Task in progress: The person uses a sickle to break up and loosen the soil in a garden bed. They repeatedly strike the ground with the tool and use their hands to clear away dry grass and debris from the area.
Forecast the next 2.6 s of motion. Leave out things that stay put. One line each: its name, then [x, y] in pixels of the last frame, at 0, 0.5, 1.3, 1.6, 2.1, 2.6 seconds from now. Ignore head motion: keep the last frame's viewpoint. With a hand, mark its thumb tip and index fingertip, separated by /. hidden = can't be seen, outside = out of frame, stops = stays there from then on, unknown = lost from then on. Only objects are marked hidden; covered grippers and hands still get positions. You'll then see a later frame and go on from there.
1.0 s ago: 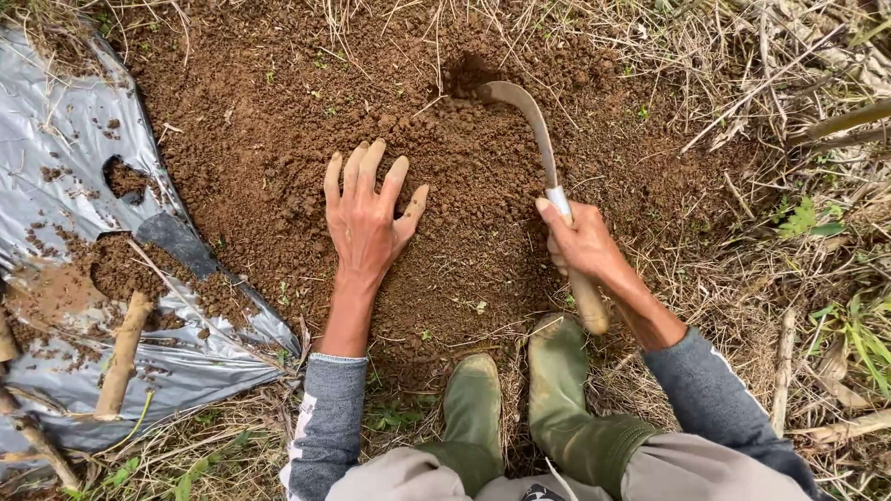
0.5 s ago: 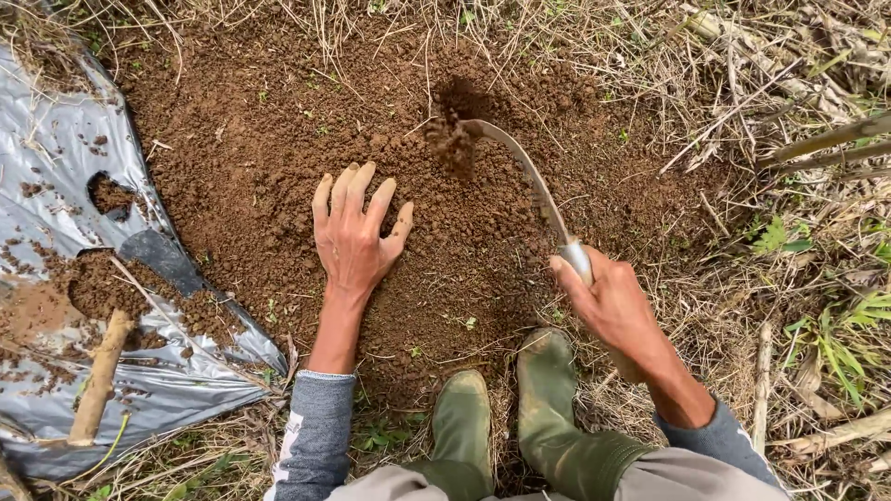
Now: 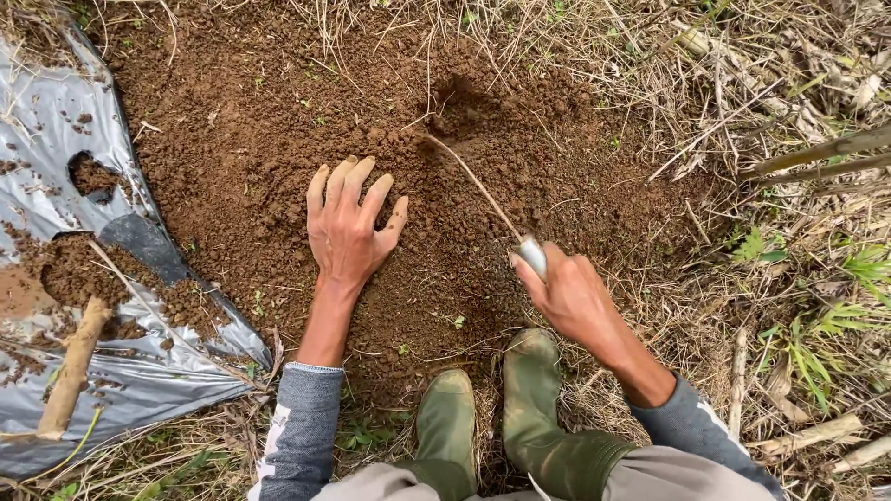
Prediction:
curved sickle with wooden handle: [518, 237] [526, 214] [569, 197] [555, 216] [512, 197] [541, 207]
right hand: [520, 266]/[534, 274] [523, 246]/[532, 260] [560, 221]/[570, 248] [552, 235]/[551, 259] [510, 215]/[518, 237] [544, 228]/[552, 245]

